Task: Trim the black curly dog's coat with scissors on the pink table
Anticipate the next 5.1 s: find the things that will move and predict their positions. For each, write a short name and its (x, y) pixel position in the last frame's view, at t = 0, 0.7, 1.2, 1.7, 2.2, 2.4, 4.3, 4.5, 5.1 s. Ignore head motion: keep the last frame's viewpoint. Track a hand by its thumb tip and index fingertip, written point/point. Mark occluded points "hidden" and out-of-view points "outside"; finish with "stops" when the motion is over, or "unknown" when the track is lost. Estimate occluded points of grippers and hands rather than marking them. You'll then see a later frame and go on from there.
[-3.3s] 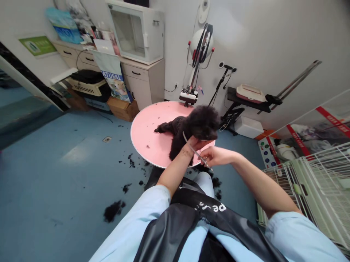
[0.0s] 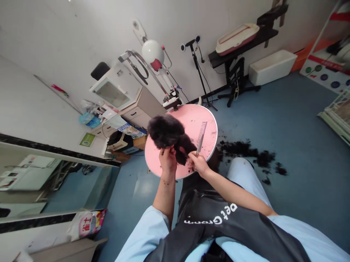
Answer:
curved steel grooming scissors: (199, 148) (192, 140) (169, 145) (172, 142) (174, 141) (174, 139) hidden hidden hidden
black curly dog: (172, 136) (168, 131) (175, 130) stops
left hand: (171, 145)/(169, 148) (161, 138)/(159, 146) (164, 136)/(164, 141) (165, 135)/(165, 141) (166, 134)/(165, 140) (165, 135)/(164, 140) (169, 130)/(170, 136) (170, 131)/(171, 136) (166, 134)/(166, 139)
right hand: (187, 154)/(189, 156) (179, 142)/(183, 137) (158, 158)/(163, 146) (159, 156)/(165, 147) (159, 150)/(165, 144) (159, 151)/(165, 144) unknown

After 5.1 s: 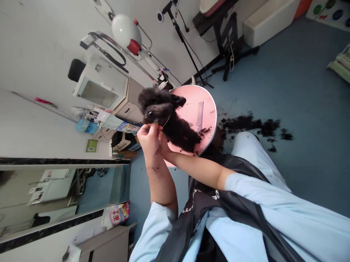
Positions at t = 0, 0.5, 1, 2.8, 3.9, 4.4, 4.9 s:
curved steel grooming scissors: hidden (202, 147) hidden (180, 189) (194, 111) (161, 155) (163, 149)
purple metal grooming comb: (200, 116) (200, 116) (197, 113) (159, 171) (186, 136) stops
black curly dog: (167, 116) (171, 120) (163, 122) (166, 126) (158, 127) (156, 132) (156, 133)
left hand: (156, 123)/(158, 128) (180, 128)/(182, 126) (166, 123)/(165, 121) (173, 119)/(172, 117) (164, 126)/(160, 125) (166, 127)/(162, 127) (167, 127)/(161, 129)

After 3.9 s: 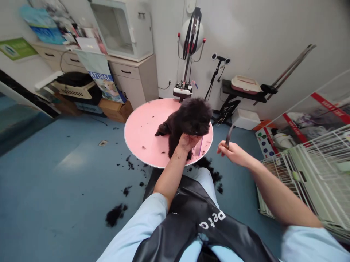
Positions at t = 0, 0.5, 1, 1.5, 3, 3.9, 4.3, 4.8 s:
curved steel grooming scissors: (228, 138) (203, 152) (199, 147) (208, 169) (210, 116) (180, 161) (194, 141) (181, 123)
black curly dog: (186, 124) (181, 126) (180, 126) (182, 127) (178, 118) (174, 117) (170, 121) (170, 123)
left hand: (191, 127)/(193, 125) (194, 130)/(195, 128) (197, 131)/(195, 129) (196, 136)/(193, 134) (194, 126)/(195, 127) (173, 108)/(172, 117) (193, 107)/(198, 113) (191, 109)/(197, 114)
right hand: (217, 148)/(219, 153) (228, 164)/(209, 165) (214, 163)/(201, 159) (197, 170)/(198, 168) (196, 115)/(199, 120) (180, 179)/(176, 169) (203, 155)/(199, 154) (198, 144)/(198, 138)

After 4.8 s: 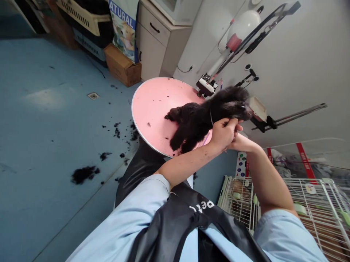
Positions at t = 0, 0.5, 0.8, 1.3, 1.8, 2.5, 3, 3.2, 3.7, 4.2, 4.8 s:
curved steel grooming scissors: (213, 122) (200, 135) (194, 141) (196, 138) (199, 144) (198, 134) (199, 138) (201, 140) (203, 136) (202, 136) (204, 143)
black curly dog: (203, 117) (206, 115) (226, 115) (242, 128) (245, 133) (248, 135) (249, 136) stops
left hand: (238, 116)/(241, 123) (230, 116)/(231, 124) (231, 109)/(228, 114) (247, 121)/(240, 125) (250, 125)/(243, 128) (253, 129)/(245, 131) (253, 131)/(246, 132) (253, 131)/(246, 132) stops

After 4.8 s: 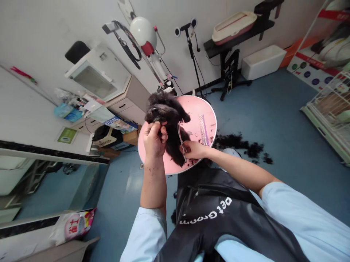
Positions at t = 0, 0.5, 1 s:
left hand: (160, 121)/(164, 124) (161, 126)/(165, 129) (175, 129)/(176, 132)
right hand: (187, 155)/(183, 151) (192, 156)/(189, 153) (200, 137)/(205, 135)

